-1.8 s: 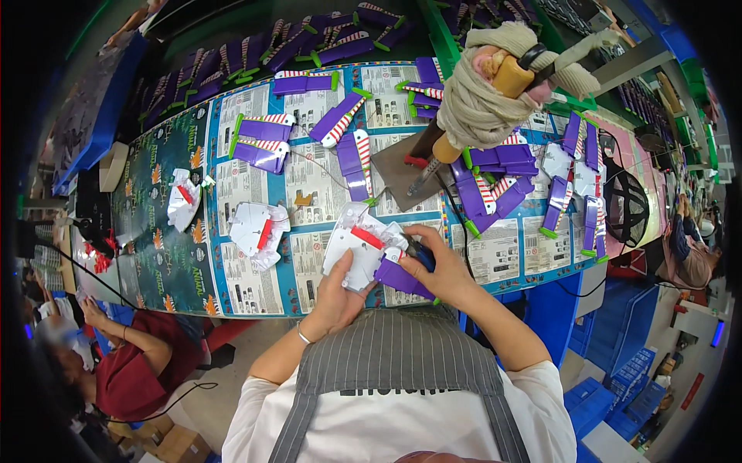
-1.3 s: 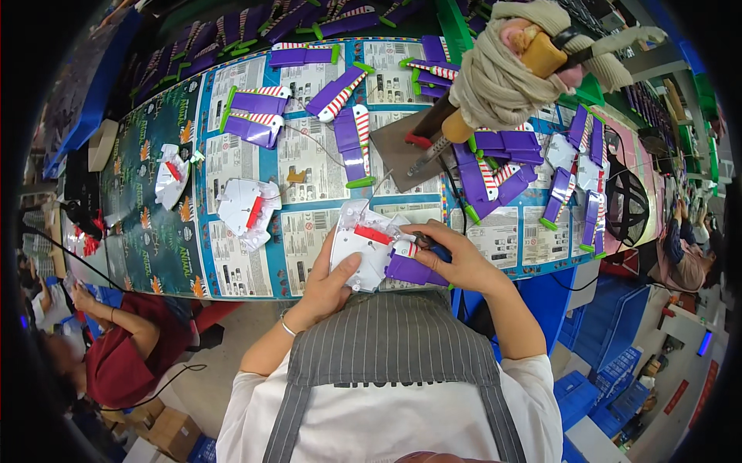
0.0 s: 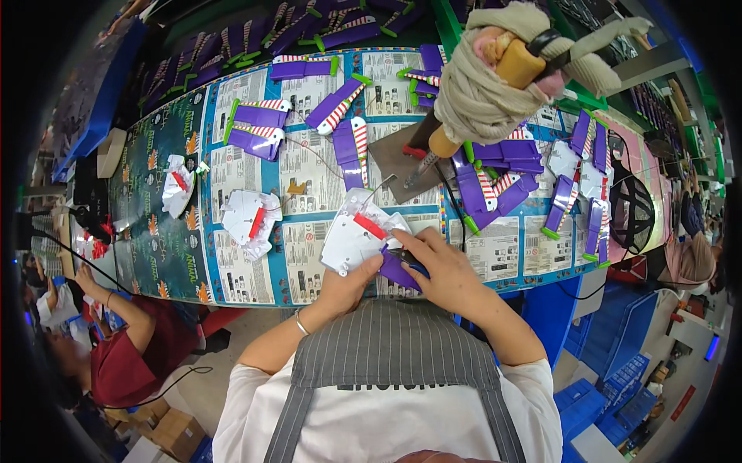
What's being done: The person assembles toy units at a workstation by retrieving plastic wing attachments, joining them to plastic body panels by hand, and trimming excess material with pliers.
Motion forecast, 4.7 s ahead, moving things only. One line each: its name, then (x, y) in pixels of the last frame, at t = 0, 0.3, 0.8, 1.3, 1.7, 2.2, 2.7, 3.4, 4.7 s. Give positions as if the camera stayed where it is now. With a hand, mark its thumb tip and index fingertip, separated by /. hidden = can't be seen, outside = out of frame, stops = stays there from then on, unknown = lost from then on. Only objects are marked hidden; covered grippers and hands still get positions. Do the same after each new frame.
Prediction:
white plastic body panel with red stripe: (359, 235) (361, 225) (363, 222) (367, 198) (363, 186) (360, 186) (363, 186) (391, 254) (386, 271)
purple toy wing with striped edge: (400, 269) (409, 262) (409, 260) (404, 250) (409, 237) (409, 237) (413, 239) (426, 286) (436, 290)
purple toy wing with striped edge: (254, 139) (254, 139) (254, 139) (254, 139) (254, 139) (254, 139) (254, 139) (254, 139) (347, 268)
blue-handled pliers: (410, 257) (421, 229) (416, 224) (422, 191) (426, 193) (424, 194) (425, 194) (437, 243) (418, 251)
left hand: (375, 261)/(372, 233) (377, 250)/(371, 225) (379, 247)/(372, 221) (384, 229)/(377, 196) (382, 212)/(376, 187) (382, 212)/(374, 187) (383, 213)/(375, 187) (313, 216)/(323, 188) (346, 257)/(349, 248)
right hand: (411, 267)/(403, 234) (441, 243)/(437, 222) (441, 231)/(438, 222) (442, 201)/(440, 197) (443, 200)/(439, 187) (441, 201)/(438, 189) (442, 202)/(439, 189) (457, 243)/(454, 241) (424, 263)/(408, 240)

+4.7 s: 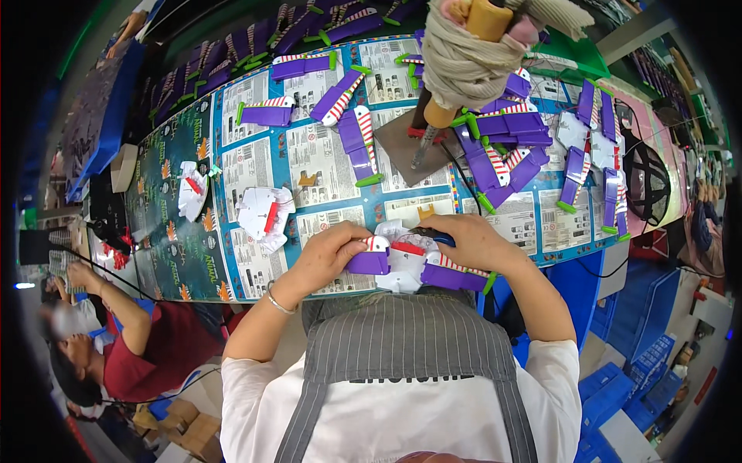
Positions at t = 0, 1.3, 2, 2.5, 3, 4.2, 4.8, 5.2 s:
white plastic body panel with red stripe: (403, 258) (409, 253) (398, 222) (397, 204) (399, 205) (409, 263) (430, 276) (463, 275)
purple toy wing with striped edge: (456, 274) (449, 281) (452, 261) (451, 248) (452, 249) (459, 291) (469, 306) (481, 309)
purple toy wing with striped edge: (363, 257) (354, 221) (355, 179) (358, 152) (358, 154) (363, 228) (372, 237) (422, 237)
blue-handled pliers: (434, 235) (424, 218) (425, 186) (427, 169) (427, 171) (427, 227) (450, 231) (512, 257)
left hand: (361, 246)/(364, 237) (380, 236)/(391, 224) (370, 189)/(387, 184) (368, 171)/(387, 167) (370, 172)/(386, 168) (394, 267)/(391, 246) (415, 261)/(414, 239) (451, 282)/(459, 241)
right hand: (441, 246)/(423, 224) (453, 216)/(448, 209) (449, 193)/(438, 184) (450, 185)/(435, 173) (452, 186)/(437, 175) (449, 242)/(448, 233) (476, 243)/(469, 236) (503, 258)/(497, 242)

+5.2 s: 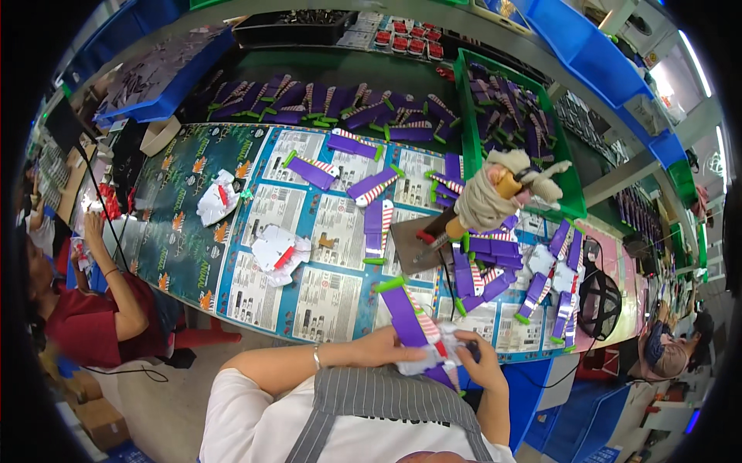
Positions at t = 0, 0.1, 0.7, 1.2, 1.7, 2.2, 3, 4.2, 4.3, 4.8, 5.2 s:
white plastic body panel with red stripe: (431, 351) (465, 343) (554, 259) (545, 253) stops
purple toy wing with striped edge: (444, 375) (481, 371) (535, 298) (535, 291) stops
purple toy wing with striped edge: (407, 314) (463, 305) (565, 228) stops
blue-handled pliers: (471, 348) (512, 342) (571, 283) (559, 286) (489, 308) (488, 311) (490, 306) stops
purple toy wing with striped edge: (408, 132) (408, 132) (415, 127) (420, 117) (384, 158) (378, 190) stops
purple toy wing with striped edge: hidden hidden (367, 115) (367, 115) (367, 115) (370, 115) hidden (363, 226) stops
purple toy wing with striped edge: hidden hidden hidden hidden hidden hidden (381, 105) (366, 204) (354, 222) stops
purple toy wing with striped edge: hidden hidden hidden hidden hidden hidden hidden (377, 97) (377, 97) (383, 115) (396, 190)
left hand: (422, 353)/(433, 325) (411, 347)/(428, 319) (417, 149)/(425, 125) (406, 137)/(421, 110) (352, 197)/(386, 165) (392, 126)/(402, 96) (395, 120)/(408, 90) (341, 216)/(391, 183) (372, 149)/(388, 114) (361, 124)/(377, 96) (440, 132)/(443, 112)
right hand: (463, 348)/(461, 335) (498, 340)/(499, 329) (564, 280)/(568, 273) (555, 284)/(565, 272) (487, 309)/(493, 291) (490, 306)/(494, 295) (488, 306)/(494, 287) (487, 306)/(491, 287) (487, 307)/(491, 288) (480, 314)/(487, 296) (476, 309)/(488, 294)

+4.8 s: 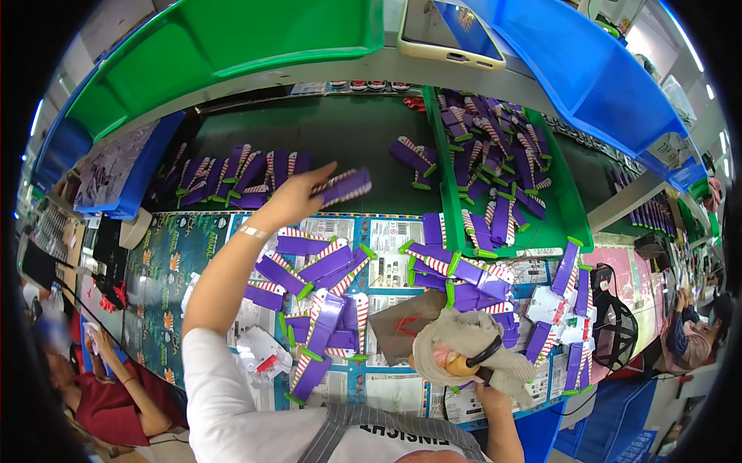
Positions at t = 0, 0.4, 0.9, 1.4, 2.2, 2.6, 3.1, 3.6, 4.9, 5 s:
blue-handled pliers: (484, 371) (483, 372) (482, 374) (477, 373) (468, 376) (472, 388) (380, 436) (394, 440) hidden hidden
white plastic body panel with red stripe: (263, 355) (263, 355) (263, 355) (263, 355) (263, 355) (263, 355) (263, 355) hidden (361, 397) (354, 396)
purple toy wing with striped edge: (342, 188) (366, 275) stops
purple toy wing with striped edge: (412, 155) (412, 155) (391, 148) (336, 190) (472, 257) (282, 313) (352, 446) (373, 454) (405, 408) (391, 412)
purple toy wing with striped edge: (423, 171) (423, 171) (406, 151) (374, 205) (487, 284) (481, 291) hidden hidden hidden hidden
left hand: (322, 200)/(334, 162) (414, 188)/(415, 160) (395, 158)/(395, 153) (334, 216)/(340, 192) (453, 268)/(457, 253) (310, 338)/(302, 308) (339, 434)/(346, 418) (308, 367)/(313, 350) (360, 403)/(341, 365) (356, 402)/(340, 368)
right hand: (482, 375)/(486, 360) (476, 373)/(487, 359) (481, 373)/(485, 355) (477, 371)/(479, 357) (471, 374)/(473, 361) (466, 381)/(468, 375) (369, 437)/(362, 428) (377, 447)/(370, 434) (417, 421)/(399, 415) (409, 422)/(395, 417)

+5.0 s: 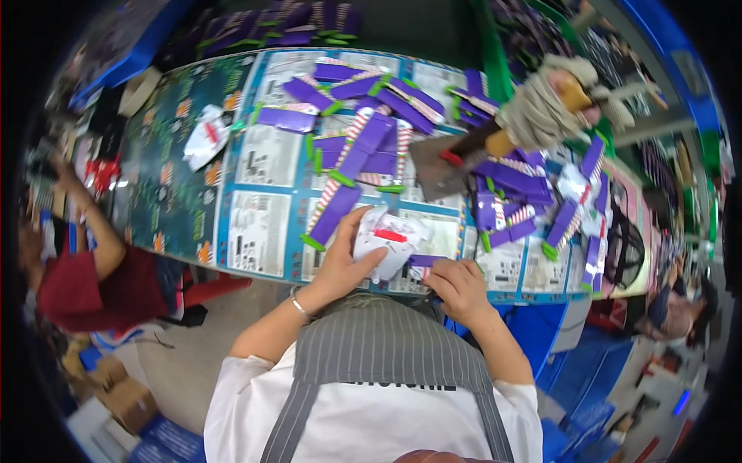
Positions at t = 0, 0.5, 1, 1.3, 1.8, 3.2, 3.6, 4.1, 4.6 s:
blue-handled pliers: hidden hidden (447, 266) (446, 269) (445, 240) (443, 214) (440, 204) (443, 196) (442, 196)
white plastic body panel with red stripe: (388, 242) (399, 252) (404, 253) (402, 246) (398, 223) (403, 205) (401, 195) (412, 181) (410, 183)
purple toy wing with striped edge: (427, 267) (429, 277) (428, 281) (426, 280) (428, 269) (426, 256) (422, 252) (435, 237) (436, 239)
left hand: (386, 254)/(372, 212) (392, 262)/(386, 214) (398, 262)/(393, 213) (397, 254)/(389, 211) (407, 252)/(403, 229) (409, 234)/(403, 206) (407, 224)/(399, 196) (417, 210)/(411, 187) (416, 211)/(409, 187)
right hand: (439, 287)/(428, 276) (443, 286)/(434, 279) (437, 276)/(432, 250) (440, 267)/(434, 244) (455, 255)/(456, 236) (466, 219)/(465, 214) (458, 214)/(457, 209) (460, 212)/(457, 203) (459, 213)/(456, 201)

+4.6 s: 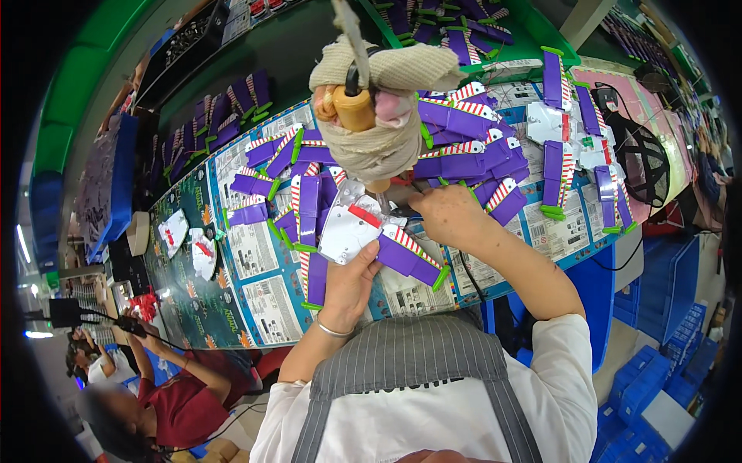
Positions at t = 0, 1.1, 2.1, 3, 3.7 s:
blue-handled pliers: (405, 210) (407, 208) (453, 274) (408, 279) (409, 277)
white plastic body panel with red stripe: (355, 225) (356, 223) (378, 293) (378, 293) (385, 306)
purple toy wing with striped edge: (314, 279) (314, 279) (287, 277) hidden (285, 262)
purple toy wing with striped edge: (306, 210) (306, 210) (306, 210) (306, 252) (351, 310)
purple toy wing with striped edge: (412, 257) (414, 255) (428, 310) (428, 310) (441, 316)
left hand: (374, 245)/(364, 222) (375, 243)/(365, 221) (294, 268)/(259, 236) (300, 257)/(283, 219) (356, 302)/(352, 293)
right hand: (430, 218)/(422, 207) (430, 217)/(423, 205) (454, 284)/(436, 260) (423, 286)/(395, 248) (418, 288)/(401, 270)

